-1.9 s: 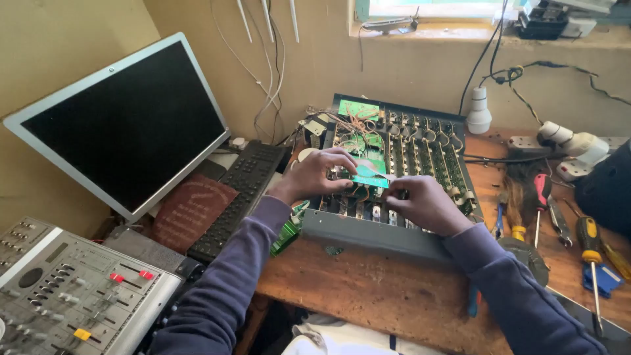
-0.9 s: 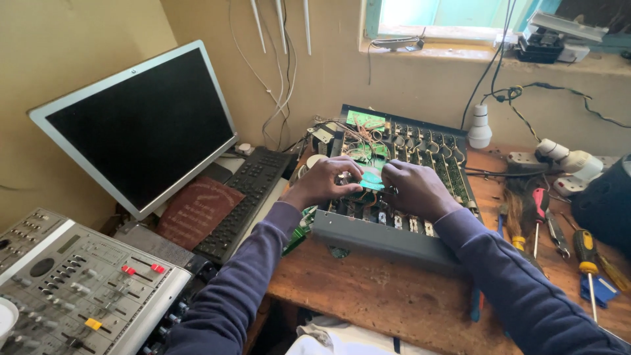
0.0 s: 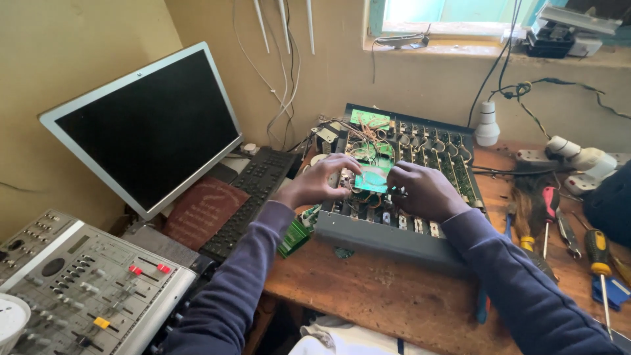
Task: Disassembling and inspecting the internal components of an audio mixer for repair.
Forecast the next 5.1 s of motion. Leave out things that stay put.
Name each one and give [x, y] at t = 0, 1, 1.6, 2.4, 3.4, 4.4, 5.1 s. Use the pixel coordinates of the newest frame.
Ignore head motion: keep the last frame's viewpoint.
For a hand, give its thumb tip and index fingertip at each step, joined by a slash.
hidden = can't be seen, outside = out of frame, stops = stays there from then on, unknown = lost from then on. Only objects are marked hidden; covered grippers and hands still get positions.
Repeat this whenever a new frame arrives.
left hand: [349, 194]/[359, 177] [351, 176]/[349, 159] [354, 170]/[349, 156] [356, 171]/[350, 157] [361, 193]/[368, 176] [365, 185]/[368, 180] [365, 186]/[364, 181]
right hand: [392, 200]/[394, 183] [407, 195]/[395, 182] [412, 200]/[408, 200] [411, 197]/[412, 198] [390, 191]/[392, 184] [381, 201]/[378, 214] [367, 189]/[370, 208]

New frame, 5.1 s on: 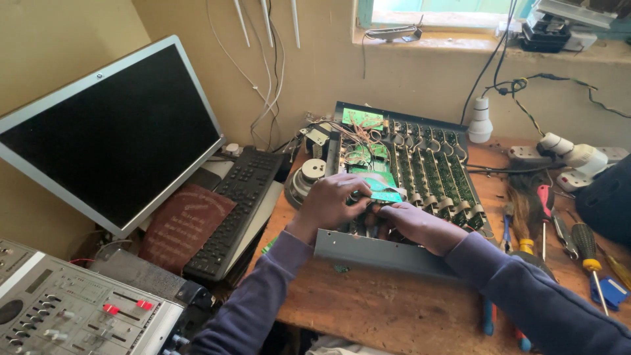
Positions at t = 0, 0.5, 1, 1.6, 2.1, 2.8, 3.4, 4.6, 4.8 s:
left hand: [369, 200]/[368, 195] [369, 201]/[367, 196] [362, 204]/[368, 195] [363, 200]/[365, 193] [362, 198]/[365, 192] [360, 207]/[358, 199] [369, 213]/[364, 207] [370, 219]/[361, 219] [368, 222]/[360, 221]
right hand: [371, 203]/[375, 224] [372, 214]/[372, 229] [386, 224]/[380, 225] [374, 219]/[366, 221] [370, 211]/[361, 210] [384, 206]/[387, 204] [385, 204]/[393, 201] [384, 208]/[391, 206] [381, 209]/[393, 208]

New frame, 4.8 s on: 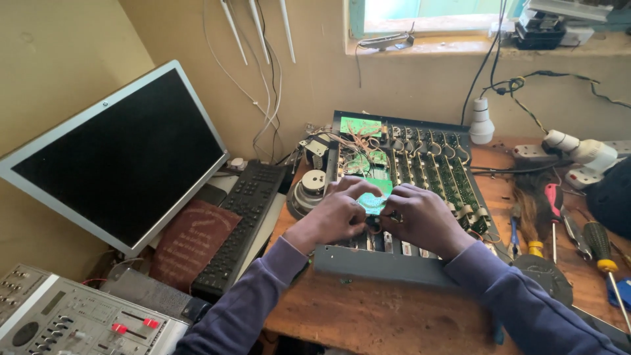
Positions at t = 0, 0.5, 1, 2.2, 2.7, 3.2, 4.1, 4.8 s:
left hand: [366, 230]/[358, 229] [370, 233]/[356, 229] [379, 222]/[371, 204] [376, 210]/[370, 201] [377, 207]/[370, 197] [376, 205]/[370, 199] [377, 212]/[370, 200] [381, 212]/[376, 202]
right hand: [378, 217]/[390, 215] [383, 217]/[393, 216] [385, 219]/[392, 208] [401, 227]/[394, 227] [391, 224]/[394, 217] [390, 222]/[375, 213] [384, 218]/[382, 221] [381, 219]/[388, 227]

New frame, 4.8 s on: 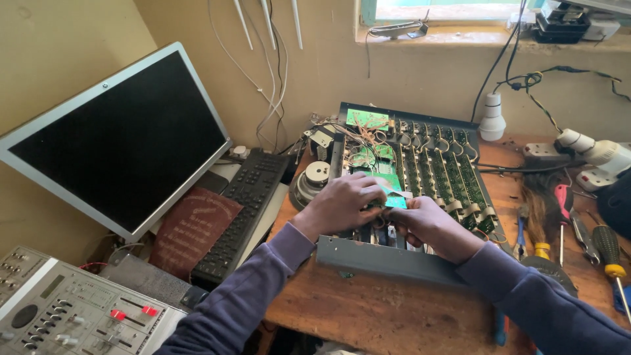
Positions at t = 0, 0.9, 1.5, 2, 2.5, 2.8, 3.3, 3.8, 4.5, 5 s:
left hand: [385, 211]/[381, 201] [384, 213]/[379, 201] [385, 213]/[381, 200] [386, 218]/[390, 201] [390, 221]/[397, 215] [393, 217]/[386, 214] [385, 214]/[387, 201] [383, 210]/[380, 195] stops

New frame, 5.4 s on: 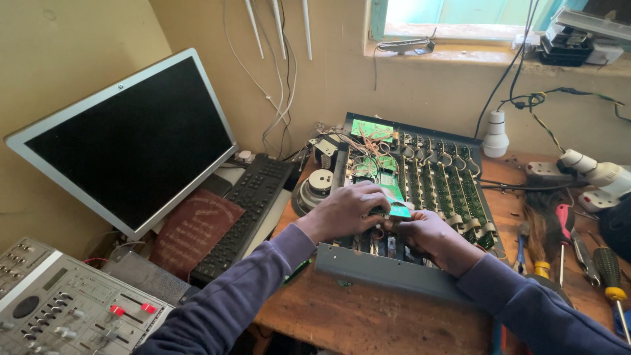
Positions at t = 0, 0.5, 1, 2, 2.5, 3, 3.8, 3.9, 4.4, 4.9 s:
small green circuit board with ribbon cable: [393, 202] [392, 201] [394, 201] [388, 205] [389, 206] [395, 206] [388, 205] [385, 203] [381, 200] [375, 201]
left hand: [388, 222]/[386, 208] [386, 219]/[384, 207] [386, 219]/[386, 207] [368, 220]/[376, 211] [374, 231]/[377, 227] [373, 228]/[372, 226] [370, 225]/[370, 210] [372, 221]/[371, 210] [372, 213]/[368, 208] [368, 229]/[364, 209]
right hand: [385, 225]/[388, 226] [388, 225]/[387, 225] [391, 225]/[391, 227] [395, 243]/[395, 244] [398, 227]/[413, 229] [401, 227]/[415, 223] [388, 222]/[389, 219] [382, 226]/[386, 223] [375, 236]/[377, 230] [369, 230]/[381, 231]

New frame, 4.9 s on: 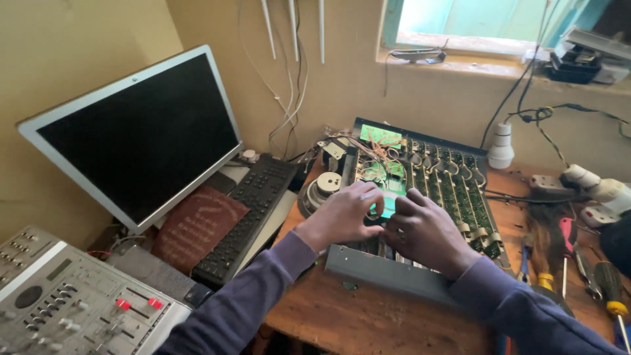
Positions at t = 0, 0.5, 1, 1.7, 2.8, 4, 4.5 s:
left hand: [380, 231]/[377, 212] [383, 233]/[384, 214] [388, 229]/[387, 219] [386, 229]/[380, 217] [379, 232]/[387, 223] [385, 232]/[390, 223] [387, 226]/[383, 215]
right hand: [381, 232]/[393, 234] [381, 233]/[391, 230] [386, 233]/[396, 234] [394, 223]/[396, 221] [403, 221]/[403, 218] stops

